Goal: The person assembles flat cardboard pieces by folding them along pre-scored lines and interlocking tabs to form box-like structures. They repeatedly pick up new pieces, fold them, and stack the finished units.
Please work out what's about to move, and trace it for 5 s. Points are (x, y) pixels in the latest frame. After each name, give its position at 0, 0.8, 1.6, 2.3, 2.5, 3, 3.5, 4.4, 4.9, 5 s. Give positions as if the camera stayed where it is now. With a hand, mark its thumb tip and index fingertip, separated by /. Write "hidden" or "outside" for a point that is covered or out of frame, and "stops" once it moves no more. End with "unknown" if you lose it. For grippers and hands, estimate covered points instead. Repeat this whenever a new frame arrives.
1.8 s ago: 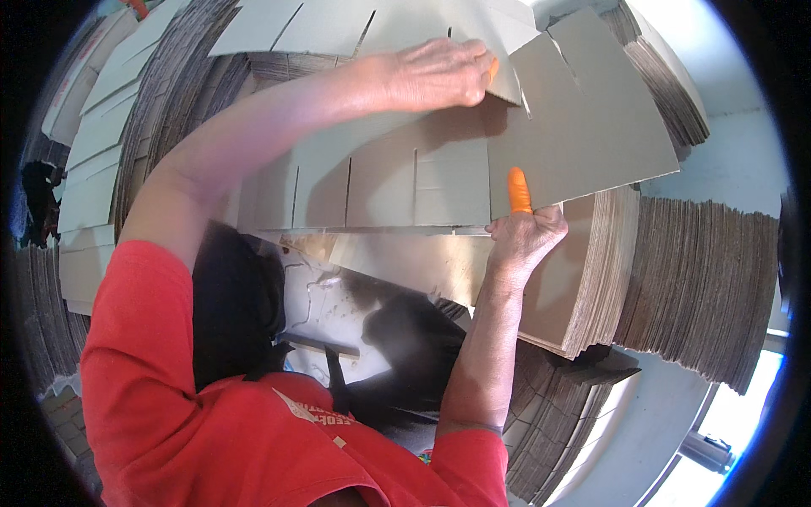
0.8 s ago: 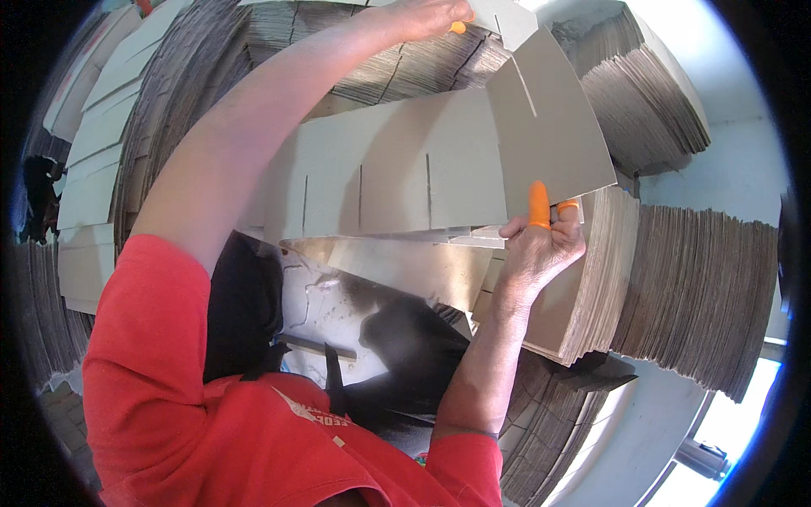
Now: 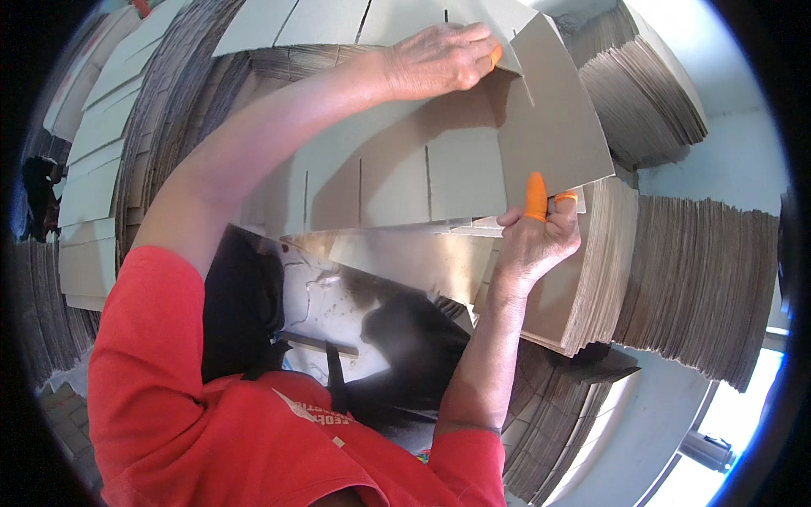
cardboard divider grid: (539, 139) (410, 202) (394, 205) (375, 194) (333, 190) (311, 182) (331, 199) (342, 180) (342, 174) (344, 173)
long slotted cardboard strip: (361, 23) (352, 128) (334, 121) (320, 117) (298, 117) (286, 116) (261, 114) (265, 91) (272, 80) (274, 75)
short slotted cardboard sheet: hidden hidden (543, 256) (649, 249) (532, 259) (479, 241) (474, 229) (436, 220) (408, 212) (408, 220)
left hand: (467, 66)/(492, 55) (446, 93)/(460, 91) (368, 259)/(377, 178) (375, 236)/(375, 200) (373, 219)/(369, 212) (377, 227)/(377, 213) (368, 124)/(361, 121) (354, 83)/(360, 77) (353, 78)/(351, 77) (353, 75)/(355, 74)
right hand: (532, 192)/(537, 190) (520, 133)/(515, 98) (553, 297)/(597, 285) (649, 319)/(685, 307) (603, 295)/(658, 260) (574, 271)/(622, 216) (564, 283)/(610, 234) (540, 276)/(573, 223) (507, 277)/(512, 199) (485, 267)/(489, 207)

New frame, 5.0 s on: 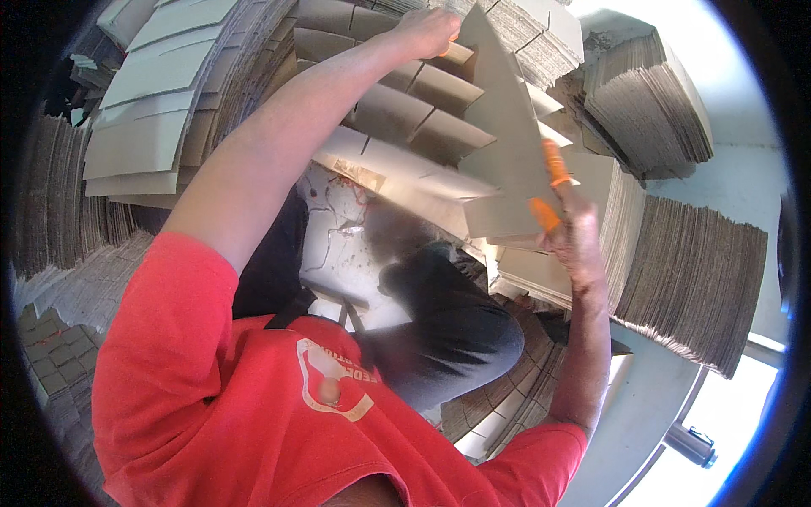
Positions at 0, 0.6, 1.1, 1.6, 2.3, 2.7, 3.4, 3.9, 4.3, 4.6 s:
cardboard divider grid: (405, 120) (472, 143) (436, 135) (383, 96) (366, 84) (380, 94) (444, 134) (426, 132) (347, 85) (329, 79)
long slotted cardboard strip: (361, 22) (462, 63) (419, 48) (366, 27) (352, 23) (349, 18) (424, 43) (413, 39) hidden hidden
short slotted cardboard sheet: (504, 139) (550, 189) (534, 196) (523, 242) (526, 240) (530, 229) (538, 207) (528, 218) hidden hidden
short slotted cardboard sheet: (551, 228) (565, 224) (693, 199) (522, 111) (494, 96) (456, 110) (493, 188) (483, 196) (472, 220) (472, 217)
short slotted cardboard sheet: hidden hidden hidden hidden hidden hidden (567, 225) (687, 174) (466, 74) (440, 66)
left hand: (432, 39)/(433, 39) (431, 67)/(433, 54) (398, 154)/(403, 120) (392, 151)/(409, 146) (400, 146)/(408, 147) (403, 145)/(416, 143) (362, 137)/(373, 96) (352, 129)/(353, 112) (362, 127)/(365, 114) (366, 123)/(369, 113)
right hand: (529, 212)/(540, 162) (580, 265)/(599, 261) (660, 272)/(688, 273) (584, 172)/(618, 121) (555, 160)/(585, 106) (476, 164)/(487, 113) (580, 258)/(600, 255) (678, 229)/(712, 235) (551, 113)/(580, 50) (497, 82)/(517, 29)

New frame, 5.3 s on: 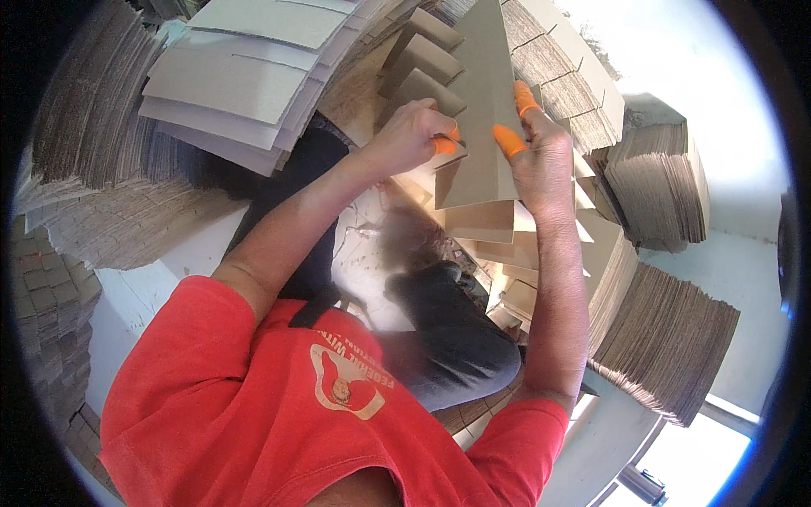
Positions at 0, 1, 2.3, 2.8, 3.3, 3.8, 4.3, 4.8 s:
cardboard divider grid: (437, 95) (511, 166) outside outside stops
short slotted cardboard sheet: (482, 114) (486, 193) hidden hidden hidden hidden hidden hidden
short slotted cardboard sheet: hidden (587, 271) (566, 263) (678, 283) (672, 255) (638, 209) (649, 208) (639, 206)
long slotted cardboard strip: hidden hidden (556, 30) (556, 30) (561, 46) (557, 42) (541, 59) (513, 134)
left hand: (435, 139)/(454, 138) (474, 128)/(533, 110) outside (529, 16)/outside (564, 84)/(576, 66) (572, 69)/(578, 70) (567, 120)/(578, 116) (546, 217)/(566, 195)
right hand: (503, 129)/(513, 102) (517, 201)/(531, 191) (584, 289)/(596, 290) (636, 330)/(639, 332) (642, 280)/(637, 276) (613, 248)/(608, 238) (608, 246)/(601, 240) (586, 241)/(584, 230)

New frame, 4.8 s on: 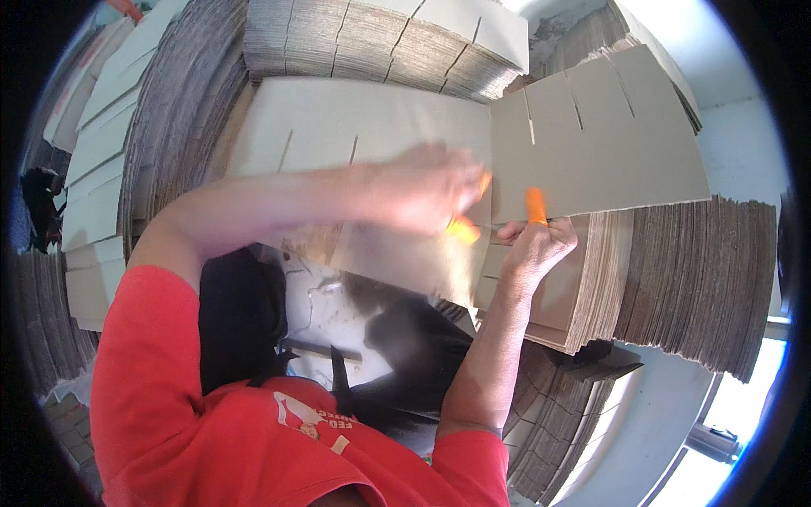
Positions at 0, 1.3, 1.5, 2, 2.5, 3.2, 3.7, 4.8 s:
short slotted cardboard sheet: (589, 139) (591, 136) (591, 135) (570, 139) (547, 128) (555, 136) (554, 134) (537, 142)
long slotted cardboard strip: (361, 146) (355, 187) (355, 190) hidden hidden hidden hidden hidden
long slotted cardboard strip: (424, 10) (354, 53) (354, 50) (343, 156) (360, 184) (370, 183) (366, 187) hidden
long slotted cardboard strip: hidden hidden hidden (433, 22) (414, 15) (427, 22) (352, 37) (374, 184)
left hand: (461, 219)/(477, 177) (446, 72)/(454, 65) (456, 81)/(455, 76) (443, 235)/(457, 222) (435, 31)/(447, 15) (446, 24)/(449, 7) (448, 56)/(463, 45) (439, 25)/(444, 1)
right hand: (533, 223)/(524, 210) (522, 238)/(516, 232) (521, 232)/(513, 215) (537, 225)/(526, 201) (518, 227)/(506, 203) (528, 217)/(515, 224) (524, 222)/(510, 218) (520, 230)/(518, 201)

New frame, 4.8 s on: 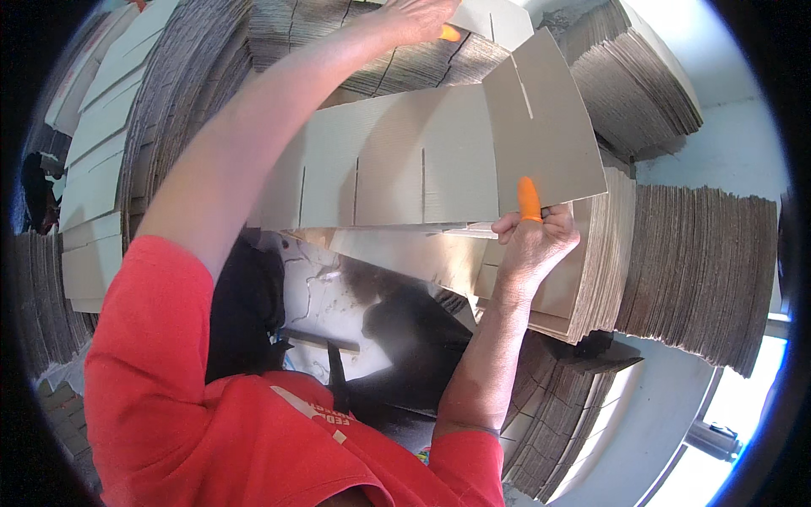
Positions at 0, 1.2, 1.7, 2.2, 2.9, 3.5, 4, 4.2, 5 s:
short slotted cardboard sheet: (542, 127) (539, 130) (576, 129) (486, 190) (489, 219) (466, 274) (477, 281) (478, 284) (462, 283)
long slotted cardboard strip: (437, 13) (361, 23) (383, 112) (338, 76) (373, 88) (342, 69) (327, 63) (326, 63) (314, 55)
short slotted cardboard sheet: hidden hidden hidden (559, 240) (555, 231) (579, 190) (528, 158) (525, 157) (439, 153)
left hand: (448, 15)/outside (452, 46)/(468, 38) (491, 185)/(523, 176) (434, 84)/(447, 53) (361, 100)/(366, 78) (364, 123)/(380, 100) (370, 189)/(363, 181) (369, 186)/(364, 178) (374, 184)/(365, 181)
right hand: (525, 214)/(523, 185) (523, 211)/(520, 194) (529, 199)/(603, 177) (476, 115)/(471, 117) (576, 277)/(598, 271) (632, 282)/(681, 243) (588, 235)/(634, 184) (588, 237)/(636, 185) (483, 211)/(488, 152)

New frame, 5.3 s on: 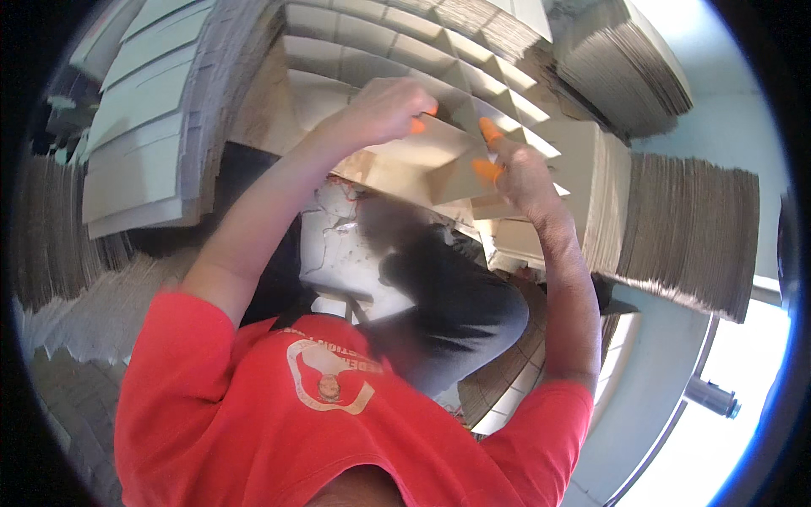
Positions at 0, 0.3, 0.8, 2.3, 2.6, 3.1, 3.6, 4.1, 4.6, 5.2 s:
short slotted cardboard sheet: (504, 127) (519, 177) (509, 180) (500, 201) (500, 202) (502, 201) (494, 206) (524, 175) (516, 179) (504, 199)
long slotted cardboard strip: (405, 23) (421, 28) (408, 27) hidden hidden hidden hidden hidden hidden hidden
short slotted cardboard sheet: (463, 146) (470, 146) (464, 154) (461, 185) (462, 186) (464, 184) (462, 184) (477, 160) (469, 162) (466, 180)
short slotted cardboard sheet: (564, 177) (557, 190) (677, 146) (457, 60) (433, 59) (426, 67) (415, 121) (424, 131) (419, 140) (410, 159)
short slotted cardboard sheet: hidden hidden hidden hidden hidden hidden (557, 170) (555, 190) (656, 148) (401, 33)
left hand: (414, 128)/(426, 111) (389, 111)/(405, 74) (373, 108)/(380, 86) (379, 103)/(384, 108) (385, 103)/(386, 107) (386, 100)/(383, 104) (393, 110)/(390, 108) (343, 101)/(353, 70) (336, 96)/(344, 76) (336, 90)/(339, 77)
right hand: (500, 166)/(492, 136) (573, 226)/(590, 219) (663, 199)/(684, 205) (529, 91)/(542, 47) (491, 81)/(498, 39) (467, 89)/(467, 59) (434, 113)/(430, 99) (576, 224)/(600, 217) (653, 197)/(666, 197) (497, 30)/outside

